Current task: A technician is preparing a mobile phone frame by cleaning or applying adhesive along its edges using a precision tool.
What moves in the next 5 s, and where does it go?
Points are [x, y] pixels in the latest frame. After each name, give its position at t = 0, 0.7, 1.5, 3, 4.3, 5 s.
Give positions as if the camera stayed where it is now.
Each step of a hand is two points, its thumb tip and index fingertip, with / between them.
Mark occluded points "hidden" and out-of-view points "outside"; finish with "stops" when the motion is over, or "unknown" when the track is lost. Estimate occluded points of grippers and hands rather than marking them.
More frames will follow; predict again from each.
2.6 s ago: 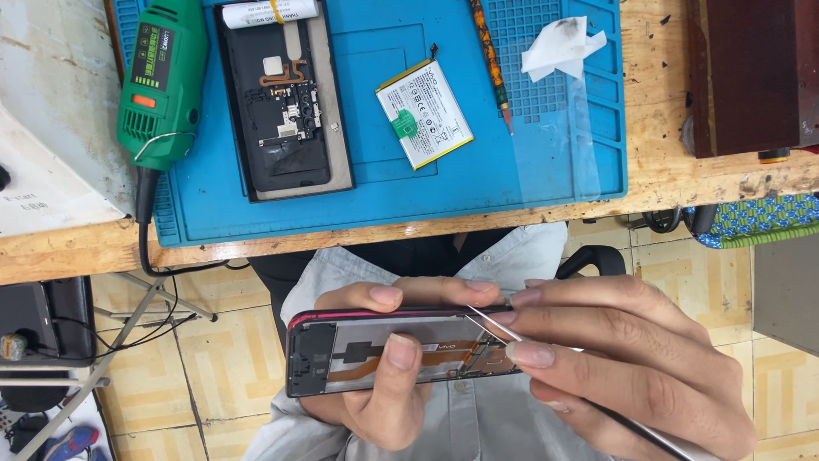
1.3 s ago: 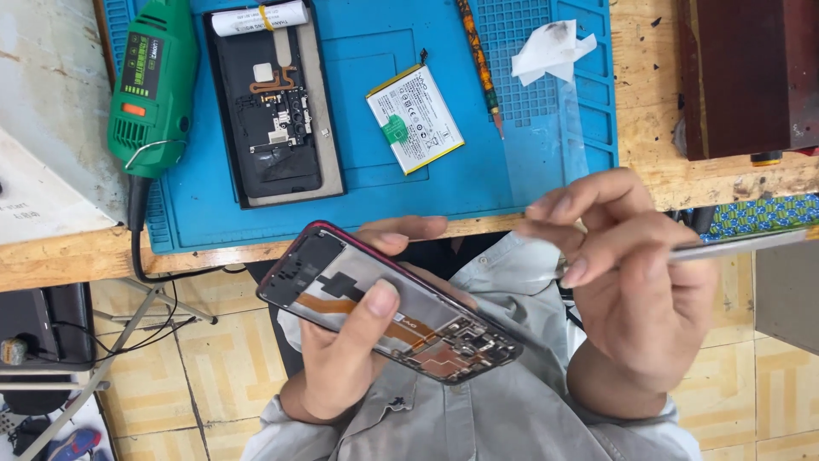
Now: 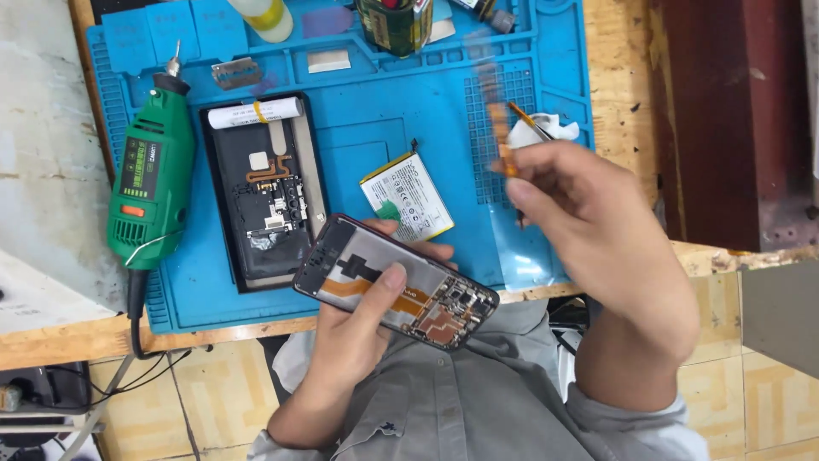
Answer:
red-edged phone frame with screen: [395, 283] [399, 257] [401, 254] [400, 256] [392, 265] [376, 264]
orange and black precision knife: [500, 131] [542, 160] [543, 159] [538, 182] [545, 191] [495, 276]
left hand: [394, 269]/[395, 233] [403, 245]/[408, 222] [408, 241]/[409, 222] [408, 243]/[401, 222] [389, 254]/[382, 222] [387, 257]/[376, 227]
right hand: [508, 189]/[504, 177] [495, 219]/[502, 209] [490, 223]/[497, 210] [487, 230]/[496, 214] [487, 205]/[504, 194] [472, 307]/[477, 278]

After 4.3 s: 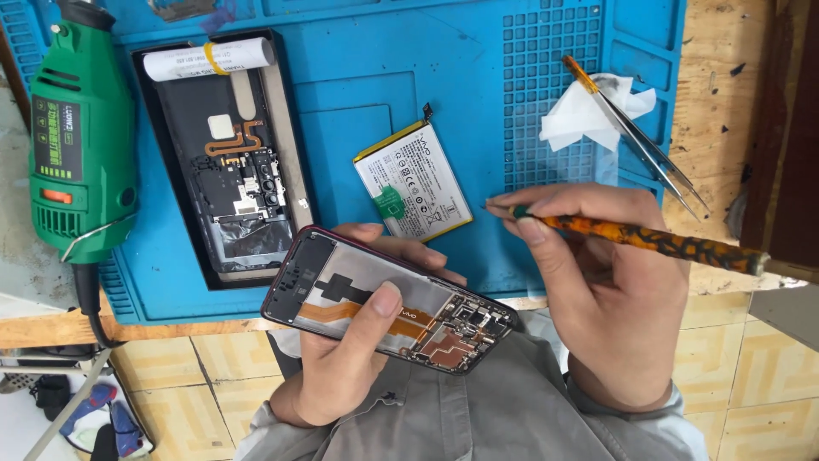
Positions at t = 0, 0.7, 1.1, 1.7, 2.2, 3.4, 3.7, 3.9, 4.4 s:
red-edged phone frame with screen: [389, 301] [368, 303] [357, 298] [356, 293] [354, 292] [345, 285] [347, 287] [344, 288] [342, 292]
orange and black precision knife: [627, 236] [564, 391] [539, 377] [530, 368] [531, 368] [526, 357] [524, 359] [472, 316] [472, 321]
left hand: [386, 289]/[378, 237] [383, 296]/[369, 248] [375, 292]/[362, 253] [373, 291]/[351, 255] [374, 288]/[350, 254] [359, 282]/[341, 244] [361, 284]/[342, 250] [358, 286]/[339, 249] [360, 292]/[334, 257]
right hand: [524, 221]/[550, 211] [492, 357]/[503, 333] [483, 354]/[480, 321] [492, 344]/[478, 315] [483, 342]/[476, 315] [494, 342]/[476, 315] [489, 343]/[471, 312] [496, 345]/[473, 319] [488, 355]/[471, 327]

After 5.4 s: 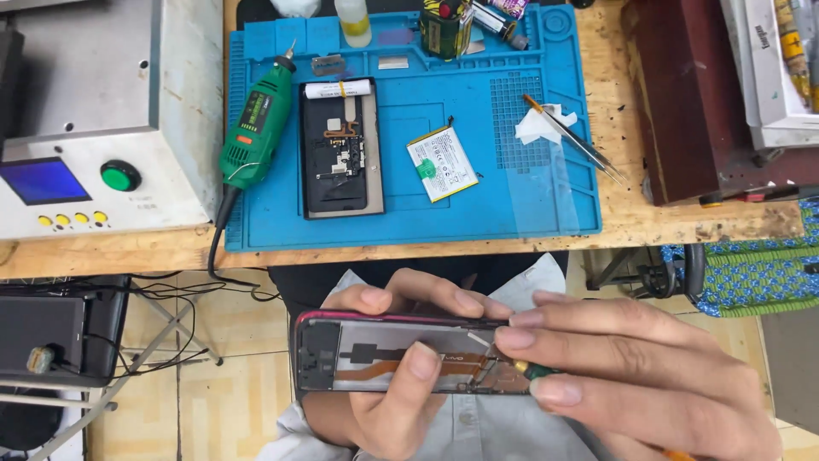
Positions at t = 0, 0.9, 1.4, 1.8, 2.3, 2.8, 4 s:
red-edged phone frame with screen: [412, 355] outside outside outside [394, 460] [393, 444] [392, 424]
orange and black precision knife: [627, 429] outside outside outside outside outside outside
left hand: [423, 350]/[386, 307] outside outside outside outside [352, 447]/[381, 453] [352, 423]/[385, 424]
right hand: [578, 407]/[548, 387] outside outside outside outside outside outside

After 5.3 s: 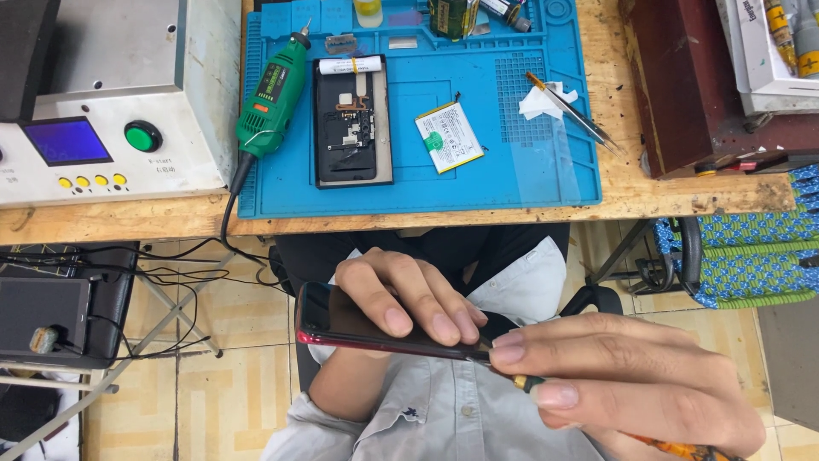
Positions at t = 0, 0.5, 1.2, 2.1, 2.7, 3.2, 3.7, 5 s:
red-edged phone frame with screen: [407, 325] [412, 335] [426, 329] [416, 323] [418, 330] [419, 333] [421, 324] [418, 305]
orange and black precision knife: [627, 435] [535, 385] [553, 373] [639, 394] [541, 355] [541, 352] [545, 350] [625, 314]
left hand: [373, 325]/[400, 327] [380, 352]/[394, 348] [404, 349]/[409, 344] [397, 339]/[402, 333] [392, 355]/[402, 346] [402, 358]/[404, 347] [389, 345]/[403, 339] [436, 301]/[421, 275]
right hand: [572, 409]/[547, 393] [594, 445]/[558, 402] outside/[534, 406] [593, 411]/[554, 381] [581, 442]/[550, 390] [575, 437]/[556, 389] [590, 444]/[551, 392] [570, 321]/[574, 304]

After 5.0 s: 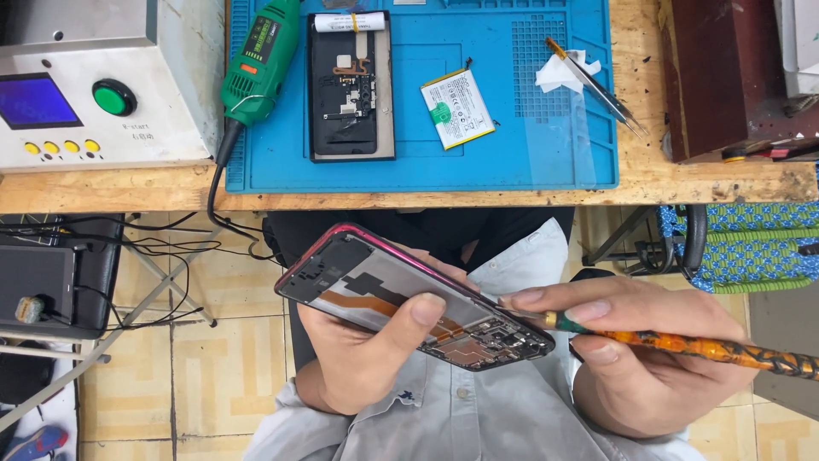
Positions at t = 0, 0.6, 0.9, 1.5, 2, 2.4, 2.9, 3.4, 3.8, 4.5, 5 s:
red-edged phone frame with screen: [413, 301] [415, 288] [411, 274] [401, 244] [403, 278] [409, 284] [414, 279] [375, 260] [367, 326] [364, 329] [361, 306]
orange and black precision knife: [672, 343] [672, 335] [710, 314] [570, 136] [549, 111] [514, 111] stops
left hand: [434, 299]/[417, 266] [432, 282]/[402, 245] [415, 268]/[406, 236] [403, 234]/[391, 203] [407, 270]/[395, 247] [415, 276]/[394, 255] [406, 282]/[388, 249] [360, 259]/[334, 198] [309, 283]/[328, 304] [319, 290]/[329, 309] [340, 316]/[314, 288]
right hand: [585, 328]/[590, 307] [580, 318]/[585, 299] [646, 289]/[630, 278] [569, 168]/[580, 177] [546, 125]/[577, 123] [535, 280]/[501, 255] [538, 320]/[507, 301] [525, 157]/[534, 139] [526, 363]/[493, 314] [496, 387]/[488, 358] [551, 170]/[548, 157]

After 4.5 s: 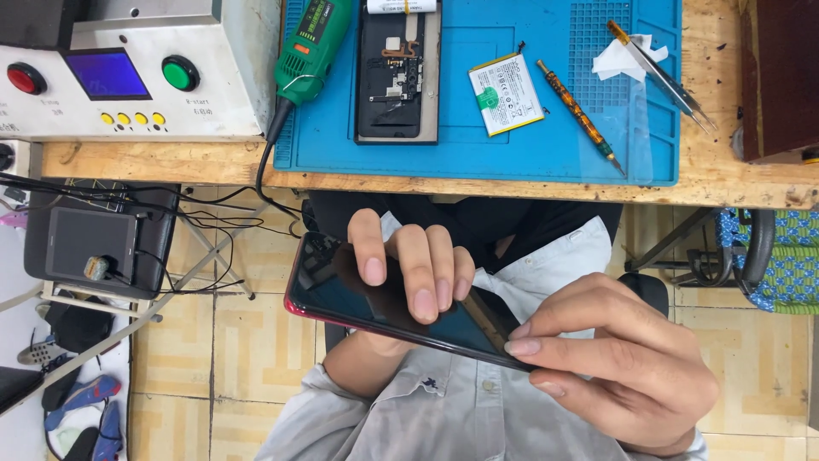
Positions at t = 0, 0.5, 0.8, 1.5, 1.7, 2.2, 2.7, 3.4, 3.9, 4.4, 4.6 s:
red-edged phone frame with screen: [409, 302] [406, 280] [408, 271] [445, 168] [471, 121] [502, 83] [506, 94] [568, 128] stops
tiny dark phone component: hidden hidden hidden hidden hidden hidden hidden [615, 349] [613, 413] [609, 407] [605, 402]
left hand: [366, 264]/[374, 283] [385, 290]/[361, 262] [392, 287]/[365, 249] [441, 157]/[403, 111] [489, 113]/[443, 55] [522, 65]/[452, 6] [501, 78]/[455, 36] [604, 348]/[597, 318] [592, 422]/[602, 416] [591, 420]/[596, 404] [589, 412]/[591, 394]
right hand: [533, 376]/[527, 346] [605, 163]/[604, 149] [567, 120]/[569, 112] [557, 115]/[556, 109] [559, 114]/[558, 104] [560, 117]/[568, 113] [616, 130]/[627, 118] [665, 335]/[651, 330] [644, 437]/[619, 416] [619, 411]/[613, 393] [622, 400]/[604, 381]

